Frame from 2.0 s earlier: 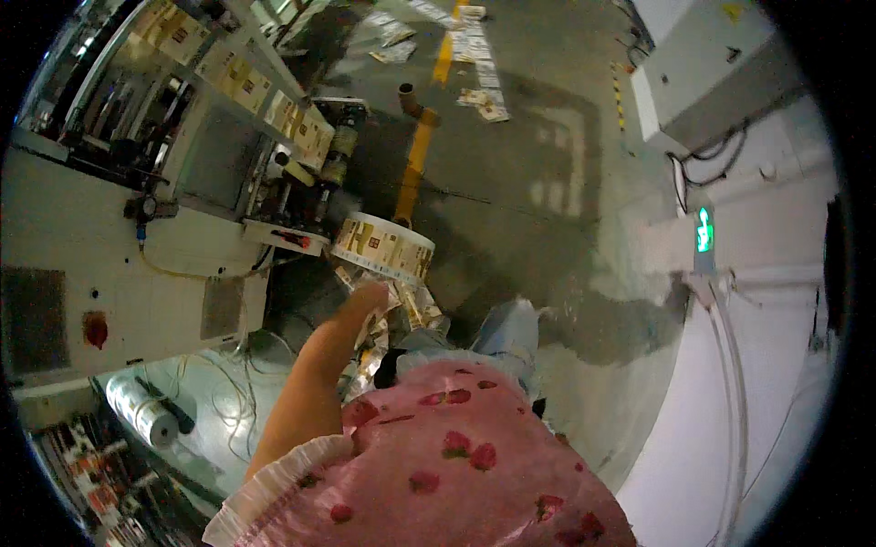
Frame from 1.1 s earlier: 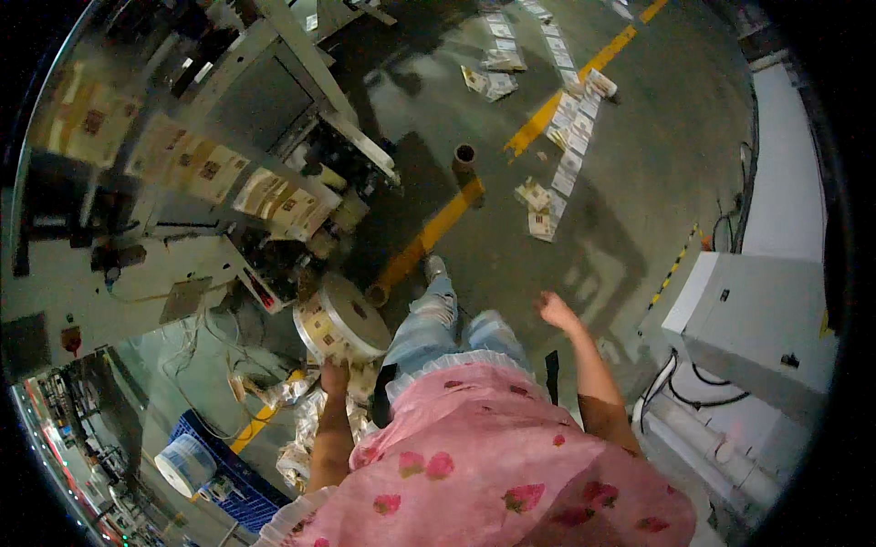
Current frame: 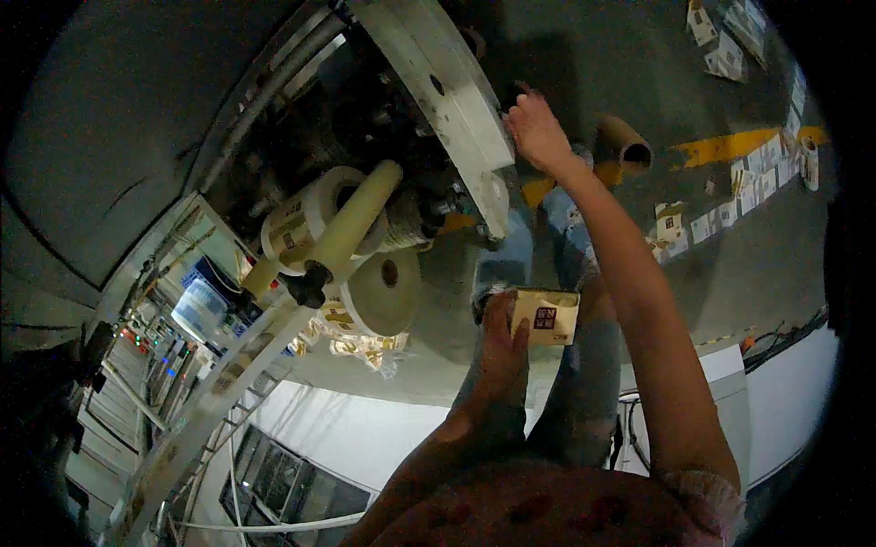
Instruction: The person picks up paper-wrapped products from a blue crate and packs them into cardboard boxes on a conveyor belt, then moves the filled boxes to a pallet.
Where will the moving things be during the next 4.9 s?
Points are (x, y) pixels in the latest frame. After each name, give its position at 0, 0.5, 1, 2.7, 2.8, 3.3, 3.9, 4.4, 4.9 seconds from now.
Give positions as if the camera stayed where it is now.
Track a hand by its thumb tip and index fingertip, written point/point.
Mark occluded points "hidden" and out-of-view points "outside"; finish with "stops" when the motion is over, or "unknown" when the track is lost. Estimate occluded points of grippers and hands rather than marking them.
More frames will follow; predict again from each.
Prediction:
yellow and white tissue pack: (545, 316) (548, 316) (544, 317) (525, 317) (523, 316) (523, 310) (453, 331) (455, 403) (401, 409)
left hand: (525, 319)/(511, 299) (530, 319)/(517, 296) (526, 319)/(512, 297) (508, 316)/(498, 295) (504, 317)/(493, 296) (505, 308)/(499, 287) (440, 339)/(422, 323) (449, 409)/(442, 404) (395, 417)/(393, 413)
right hand: (510, 122)/(519, 119) (508, 107)/(511, 102) (506, 99)/(506, 93) (503, 86)/(511, 83) (500, 77)/(500, 70) (574, 74)/(577, 75) (625, 340)/(632, 336) (578, 386)/(585, 381) (449, 397)/(456, 388)

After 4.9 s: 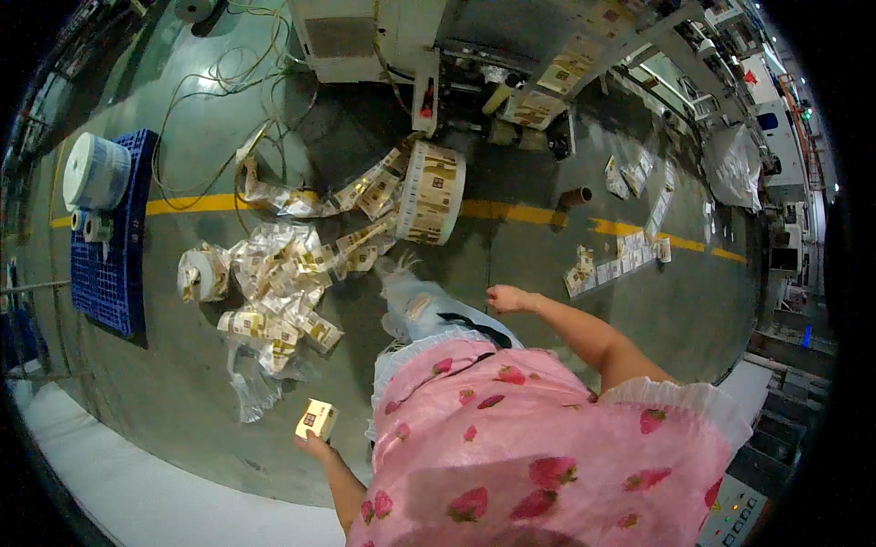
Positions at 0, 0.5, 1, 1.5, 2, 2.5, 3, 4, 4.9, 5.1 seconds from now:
yellow and white tissue pack: (318, 420) (278, 428) (180, 319) (134, 126) (140, 64) (150, 22) outside outside outside outside
left hand: (307, 428)/(296, 429) (278, 422)/(267, 423) (169, 323)/(161, 326) (123, 128)/(121, 127) (110, 134)/(109, 135) (142, 24)/(141, 26) outside outside outside outside
right hand: (490, 303)/(490, 301) (370, 224)/(372, 222) (262, 157)/(270, 162) (253, 192)/(261, 198) (186, 30)/(190, 31) (226, 11)/(233, 14) outside outside outside outside

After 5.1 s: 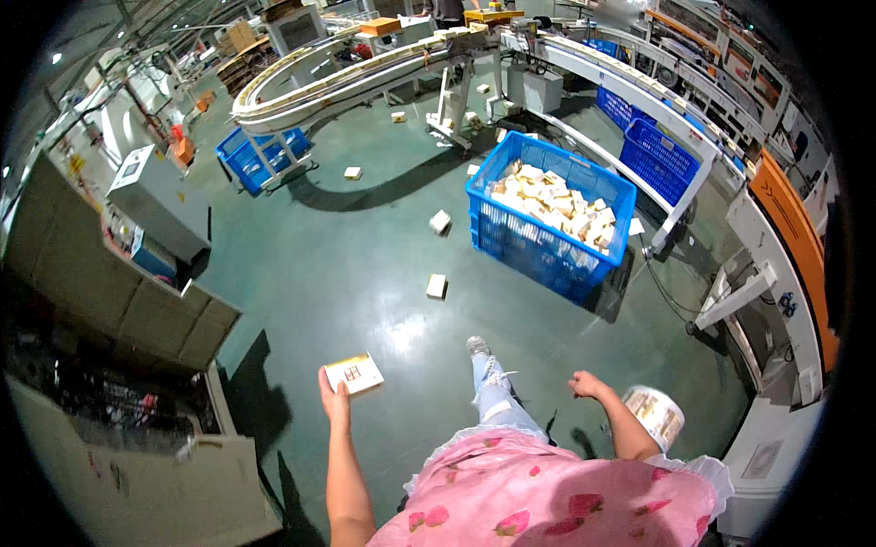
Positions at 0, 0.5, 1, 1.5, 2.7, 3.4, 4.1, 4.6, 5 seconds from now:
yellow and white tissue pack: (353, 375) (325, 430) (251, 212) (205, 152) hidden hidden hidden hidden hidden
row of tissue packs: hidden hidden hidden hidden hidden hidden (261, 113) (237, 105) hidden
left hand: (341, 384)/(322, 369) (323, 414)/(314, 415) (242, 216)/(236, 215) (199, 154)/(197, 158) (247, 104)/(252, 97) (238, 97)/(243, 94) (259, 112)/(268, 106) (236, 103)/(243, 92) (254, 118)/(262, 110)
right hand: (569, 383)/(574, 386) (379, 236)/(385, 236) (337, 177)/(344, 177) (262, 118)/(267, 117) (246, 114)/(249, 110) (231, 105)/(233, 104) (257, 120)/(261, 119) (242, 106)/(248, 102) (258, 127)/(262, 124)

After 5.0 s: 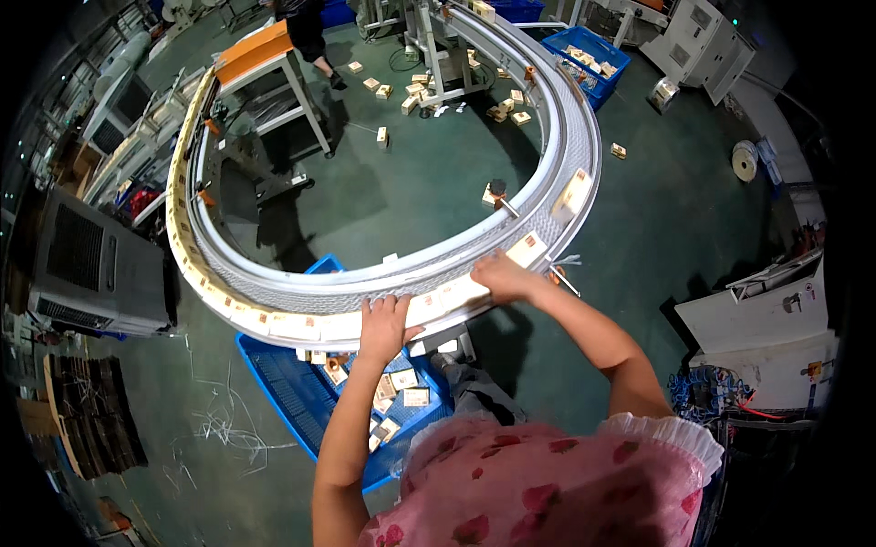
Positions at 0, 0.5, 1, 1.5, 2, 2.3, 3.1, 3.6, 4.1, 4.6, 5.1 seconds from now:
row of tissue packs: (445, 298) (356, 406) hidden hidden hidden hidden hidden hidden hidden hidden hidden
yellow and white tissue pack: hidden hidden hidden hidden (551, 87) (558, 59) hidden hidden hidden hidden hidden
yellow and white tissue pack: hidden hidden hidden hidden hidden hidden (463, 12) (473, 21) (502, 10) hidden hidden
left hand: (422, 329)/(407, 296) (328, 434)/(300, 401) (436, 296)/(421, 265) (495, 262)/(486, 255) (557, 102)/(542, 81) (567, 67)/(548, 53) (472, 27)/(463, 9) (484, 31)/(476, 21) (505, 13)/(497, 7) outside (479, 17)/(469, 11)
right hand: (495, 289)/(484, 280) (403, 397)/(395, 372) (595, 351)/(606, 344) (674, 298)/(679, 300) (650, 147)/(653, 149) (641, 95)/(636, 86) (514, 4)/(512, 0) (455, 11)/(448, 13) outside outside outside

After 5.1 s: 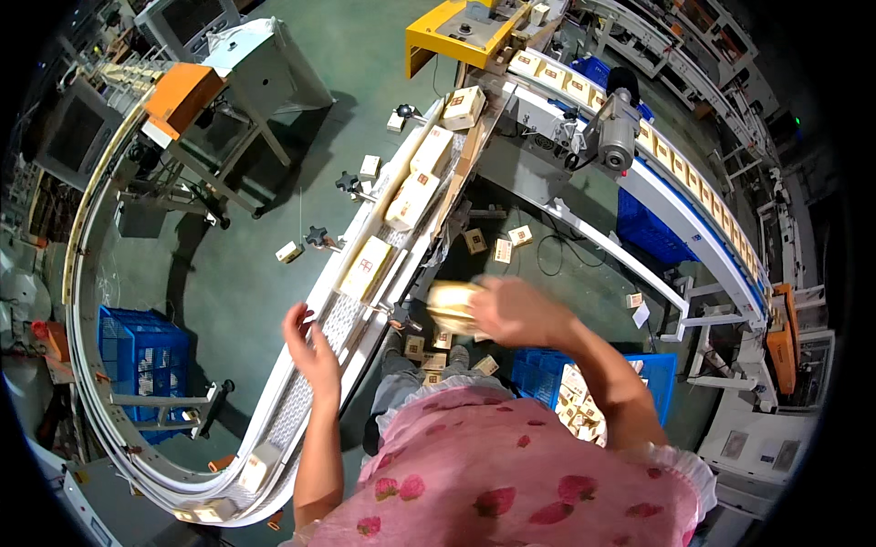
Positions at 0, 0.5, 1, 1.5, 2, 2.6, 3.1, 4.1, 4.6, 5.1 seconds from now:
left hand: (316, 327)/(303, 305) (336, 321)/(327, 300) (417, 357)/(422, 344) (382, 407)/(384, 395) (325, 410)/(326, 399) (304, 384)/(301, 374) (342, 269)/(344, 246) (305, 297)/(303, 280) (348, 249)/(344, 254) (289, 292)/(288, 279)
right hand: (475, 316)/(484, 309) (585, 403)/(593, 399) (535, 364)/(539, 358) (492, 359)/(496, 354) (471, 360)/(469, 354) (468, 332)/(473, 330) (479, 332)/(484, 333) (481, 336)/(486, 336) (495, 355)/(501, 356) (499, 350)/(504, 349)

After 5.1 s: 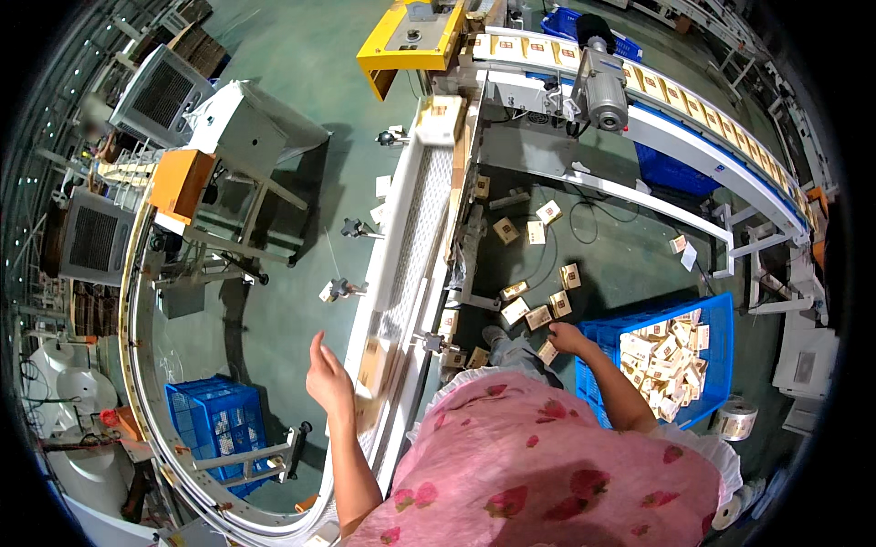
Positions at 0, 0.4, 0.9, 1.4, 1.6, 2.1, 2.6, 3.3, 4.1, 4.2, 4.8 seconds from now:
yellow and white tissue pack: hidden hidden hidden hidden hidden hidden hidden hidden (151, 360) (129, 360) hidden
left hand: (328, 346)/(324, 335) (369, 403)/(364, 392) (432, 491)/(423, 484) outside outside outside outside (192, 498)/(193, 496) (158, 432)/(160, 431) (153, 421)/(155, 420) (146, 367)/(148, 367)
right hand: (549, 337)/(554, 334) (569, 343)/(571, 338) (531, 349)/(529, 344) (441, 478)/(441, 473) (404, 534)/(404, 531) outside (260, 538)/(261, 536) (179, 454)/(180, 453) (150, 362)/(152, 359) (132, 366)/(132, 365) (155, 391)/(156, 390)

